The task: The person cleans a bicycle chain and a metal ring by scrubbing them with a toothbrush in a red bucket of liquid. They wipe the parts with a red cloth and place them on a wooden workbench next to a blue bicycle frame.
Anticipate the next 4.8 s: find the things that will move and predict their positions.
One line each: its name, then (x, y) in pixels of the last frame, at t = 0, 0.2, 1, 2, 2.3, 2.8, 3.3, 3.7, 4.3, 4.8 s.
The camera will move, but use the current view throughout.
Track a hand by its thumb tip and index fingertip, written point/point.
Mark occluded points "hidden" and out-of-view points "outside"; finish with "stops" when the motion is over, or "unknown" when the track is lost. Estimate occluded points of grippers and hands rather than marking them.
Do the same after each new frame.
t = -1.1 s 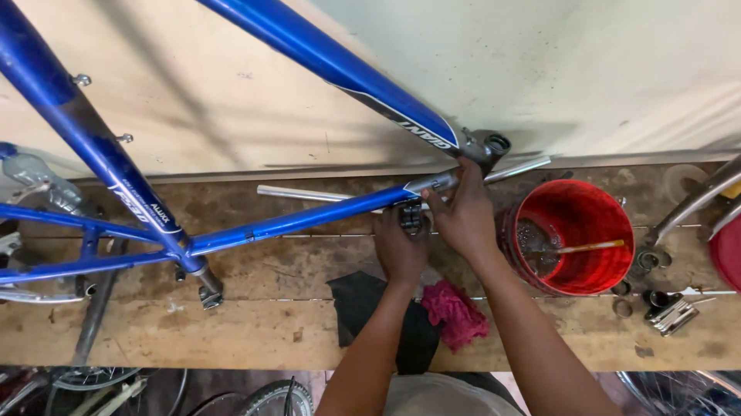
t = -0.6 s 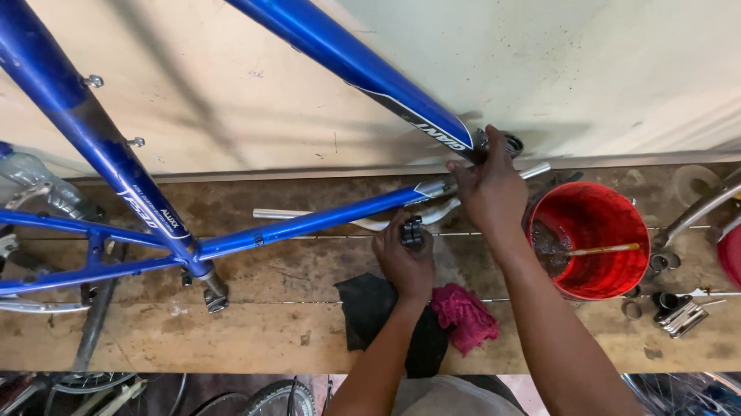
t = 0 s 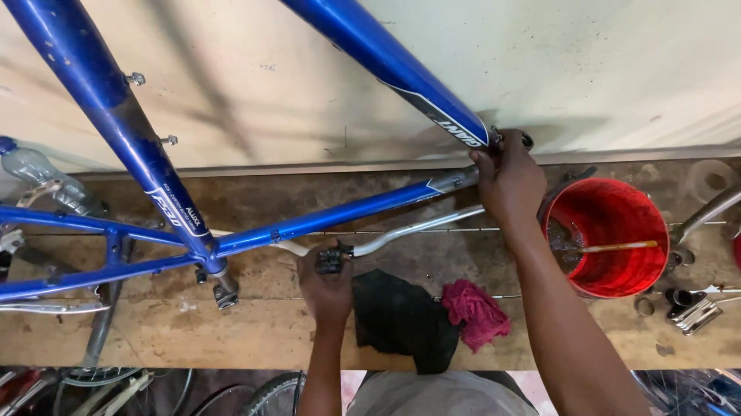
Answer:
blue bicycle frame: (318, 218) (319, 220) (319, 221) (319, 221) (319, 221) (322, 219) (326, 226) (309, 240) (304, 241) (298, 238)
silver handlebar with black stem: (330, 254) (318, 241) (287, 224) (261, 200) stops
red bucket: (602, 237) (602, 237) (602, 237) (602, 237) (602, 237) (598, 241) (601, 260) (560, 257) (547, 251) (547, 251)
left hand: (346, 255)/(331, 244) (334, 248)/(316, 236) (310, 235)/(275, 214) (322, 259)/(293, 264) (468, 210)/(438, 188) (503, 118)/(486, 117) (512, 113)/(497, 123) (487, 125)/(466, 142) (450, 113)/(445, 125) (476, 135)/(480, 76)
right hand: (472, 152)/(497, 137) (473, 154)/(498, 139) (448, 215)/(445, 198) (463, 243)/(456, 231) (671, 254)/(678, 242) (639, 269)/(629, 278) (641, 291)/(641, 298) (605, 280)/(601, 263) (627, 265)/(651, 249) (540, 240)/(555, 218)

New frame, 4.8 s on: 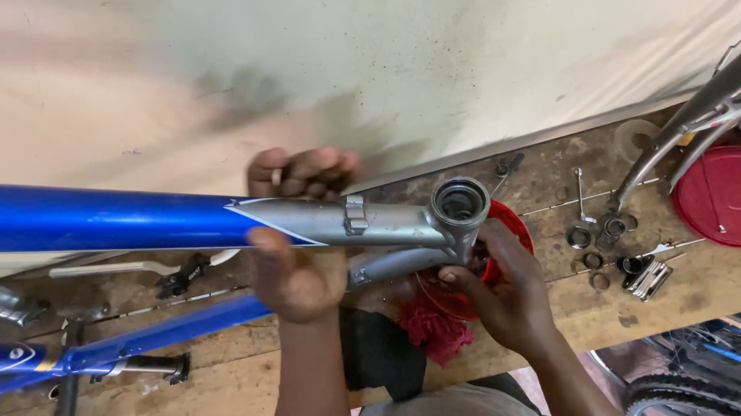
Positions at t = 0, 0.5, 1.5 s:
blue bicycle frame: (203, 324) (215, 310) (214, 300)
orange-handled toothbrush: (529, 258) (529, 258) (486, 234)
left hand: (262, 241)/(282, 158) (403, 224)/(397, 198) (391, 195)/(381, 168)
right hand: (445, 271)/(454, 245) (507, 257)/(517, 195) (513, 218)/(526, 220)

